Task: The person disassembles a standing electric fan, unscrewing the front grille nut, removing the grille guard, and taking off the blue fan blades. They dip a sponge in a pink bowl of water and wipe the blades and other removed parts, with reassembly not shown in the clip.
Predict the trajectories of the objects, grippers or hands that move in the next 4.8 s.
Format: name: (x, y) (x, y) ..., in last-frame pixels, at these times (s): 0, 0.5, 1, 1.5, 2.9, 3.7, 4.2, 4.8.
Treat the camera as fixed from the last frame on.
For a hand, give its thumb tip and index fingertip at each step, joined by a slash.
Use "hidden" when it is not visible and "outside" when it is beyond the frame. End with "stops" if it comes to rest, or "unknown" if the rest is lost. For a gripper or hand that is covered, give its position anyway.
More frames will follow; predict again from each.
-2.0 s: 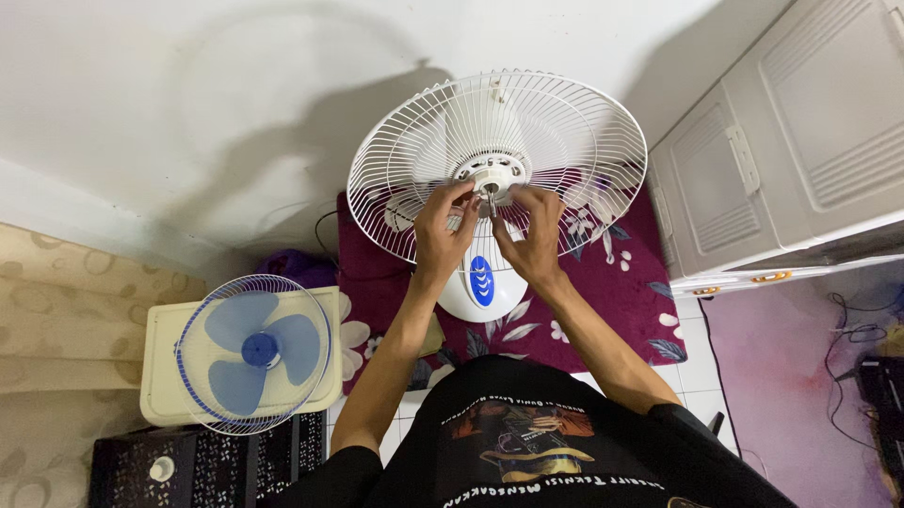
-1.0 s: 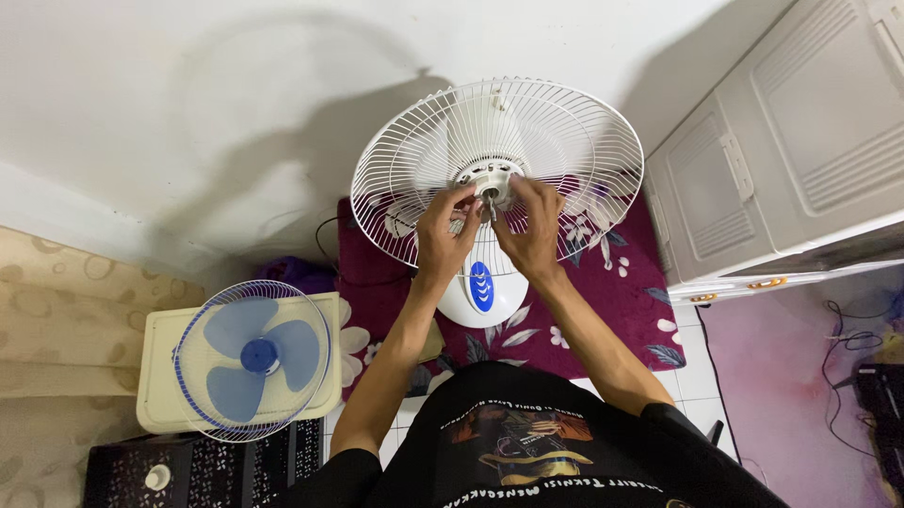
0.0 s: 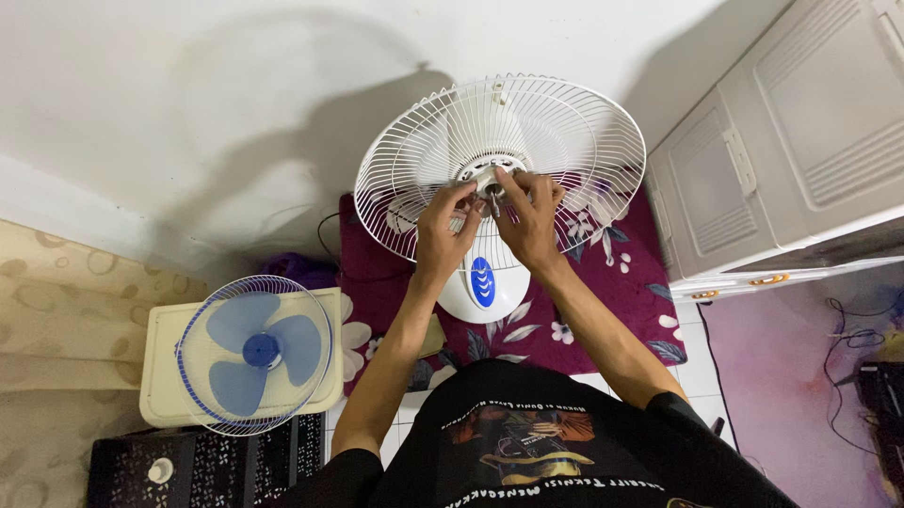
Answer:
white electric fan with rear grille: (494, 183) (494, 183) (494, 183) (494, 183) (494, 183) (494, 183) (499, 185) (466, 194)
left hand: (480, 206)/(476, 185) (480, 202)/(477, 179) (477, 200)/(475, 182) (476, 203)/(473, 187) (468, 202)/(467, 187) (471, 202)/(475, 185) (500, 219)/(486, 179) (566, 276)/(519, 220)
right hand: (490, 206)/(501, 171) (483, 202)/(500, 169) (476, 200)/(500, 171) (476, 197)/(503, 172) (487, 201)/(496, 168) (475, 193)/(507, 174) (609, 185)/(656, 168) (569, 213)/(553, 193)

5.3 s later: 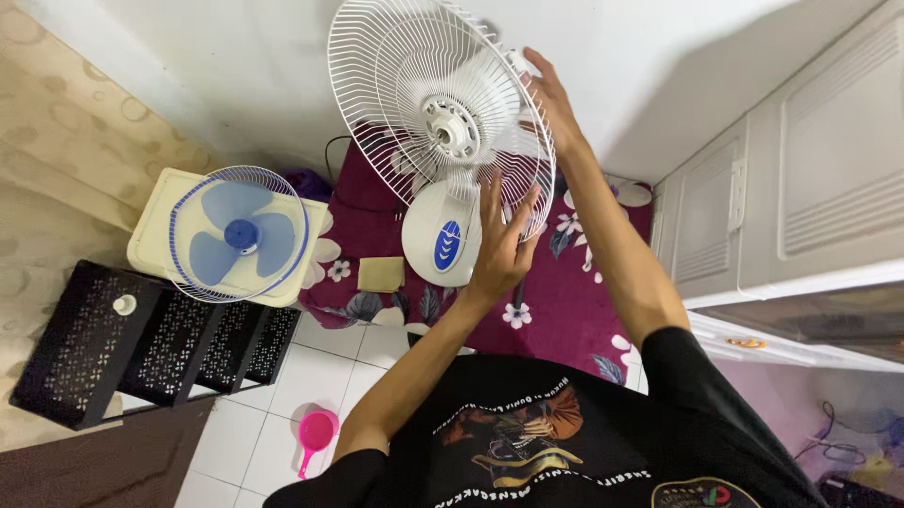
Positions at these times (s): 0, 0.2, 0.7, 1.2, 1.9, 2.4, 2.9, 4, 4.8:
white electric fan with rear grille: (452, 141) (446, 138) (451, 137) (451, 142) (451, 140) (445, 139) (446, 139) (469, 139) (491, 139)
left hand: (538, 229)/(537, 187) (528, 226)/(534, 195) (451, 223)/(455, 189) (426, 158)/(394, 119) (426, 165)/(394, 127) (421, 169)/(389, 133) (421, 173)/(388, 136) (367, 96)/(343, 65) (366, 96)/(373, 94)
right hand: (525, 71)/(526, 52) (501, 58)/(493, 44) (511, 83)/(520, 64) (517, 105)/(544, 73) (467, 170)/(475, 141) (458, 164)/(474, 152) (460, 157)/(478, 165) (540, 158)/(570, 119) (636, 145)/(643, 127)

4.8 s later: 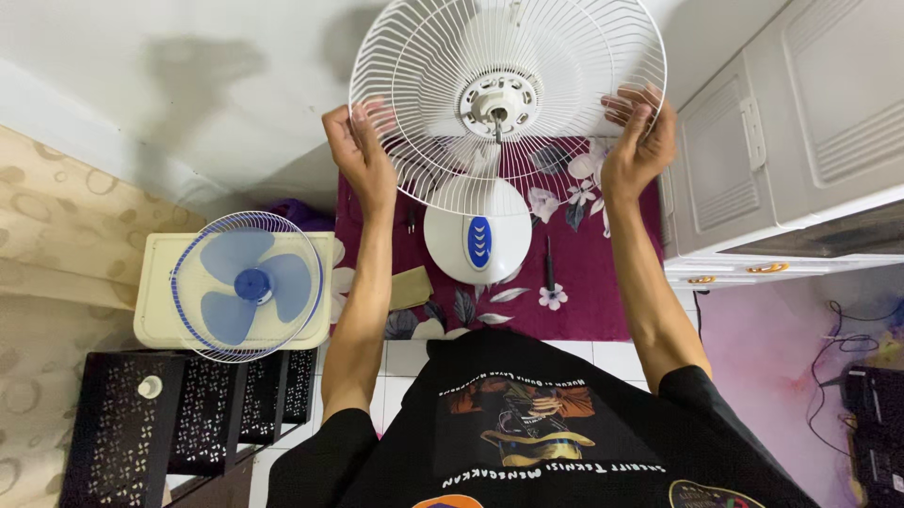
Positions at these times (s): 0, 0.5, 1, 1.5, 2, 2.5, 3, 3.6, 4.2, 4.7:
pale yellow sponge cloth: (408, 288) (408, 288) (408, 288) (408, 288) (408, 288) (408, 288) (408, 288) (394, 318) (362, 381) (374, 498)
left hand: (360, 113)/(365, 110) (366, 129)/(369, 122) (375, 146)/(378, 133) (402, 209)/(393, 195) (391, 277)/(383, 268) (395, 303)/(386, 302) (400, 276)/(391, 280) (379, 313)/(393, 304) (314, 407)/(317, 372) outside/(355, 496)
right hand: (644, 106)/(646, 86) (639, 106)/(635, 93) (618, 140)/(617, 130) (528, 223)/(534, 221) (478, 270)/(477, 270) (472, 329)/(471, 326) (470, 331)/(471, 325) (401, 321)/(393, 294) (379, 376)/(368, 374) (410, 468)/(414, 440)

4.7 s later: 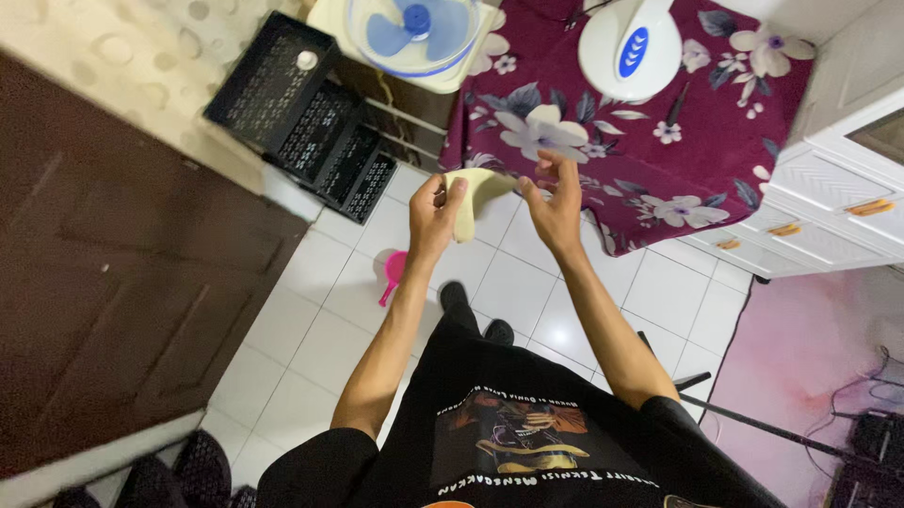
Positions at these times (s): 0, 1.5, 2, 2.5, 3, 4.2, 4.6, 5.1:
pale yellow sponge cloth: (477, 198) (321, 299) (331, 286) (341, 270) (350, 269) (398, 266) (404, 272) (414, 276)
left hand: (462, 182)/(466, 185) (312, 341)/(306, 316) (324, 290)/(309, 266) (338, 280)/(322, 251) (336, 261)/(335, 250) (395, 256)/(393, 251) (400, 261)/(402, 257) (411, 274)/(412, 270)
right hand: (520, 183)/(534, 161) (325, 315)/(327, 309) (337, 291)/(335, 286) (363, 260)/(362, 255) (371, 268)/(376, 264) (408, 260)/(401, 260) (401, 269)/(397, 263) (404, 281)/(416, 280)

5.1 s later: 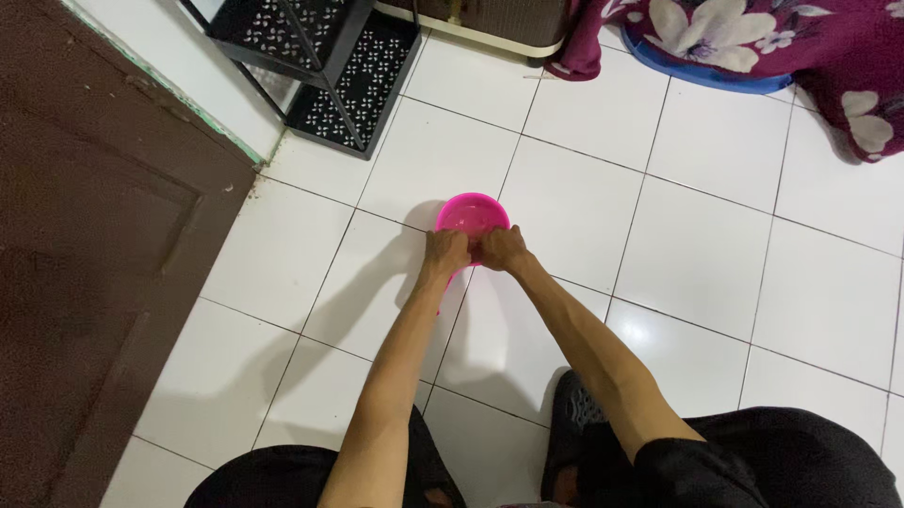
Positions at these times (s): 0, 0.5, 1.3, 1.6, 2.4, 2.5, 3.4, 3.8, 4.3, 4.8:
pale yellow sponge cloth: (475, 246) (470, 238) (475, 241) (471, 236) (473, 238) (475, 238) (471, 210) (473, 219) (475, 226) (480, 222)
left hand: (471, 241)/(472, 234) (462, 221)/(458, 212) (468, 231)/(477, 225) (461, 214)/(459, 207) (468, 232)/(474, 228) (467, 230)/(474, 223) (477, 209)/(472, 183) (466, 216)/(462, 177) (477, 228)/(477, 209) (472, 218)/(473, 209)
right hand: (461, 256)/(479, 252) (484, 228)/(473, 223) (470, 240)/(464, 237) (480, 227)/(473, 223) (468, 232)/(465, 229) (475, 227)/(465, 220) (471, 195)/(469, 191) (473, 203)/(469, 185) (481, 213)/(464, 194) (489, 202)/(481, 194)

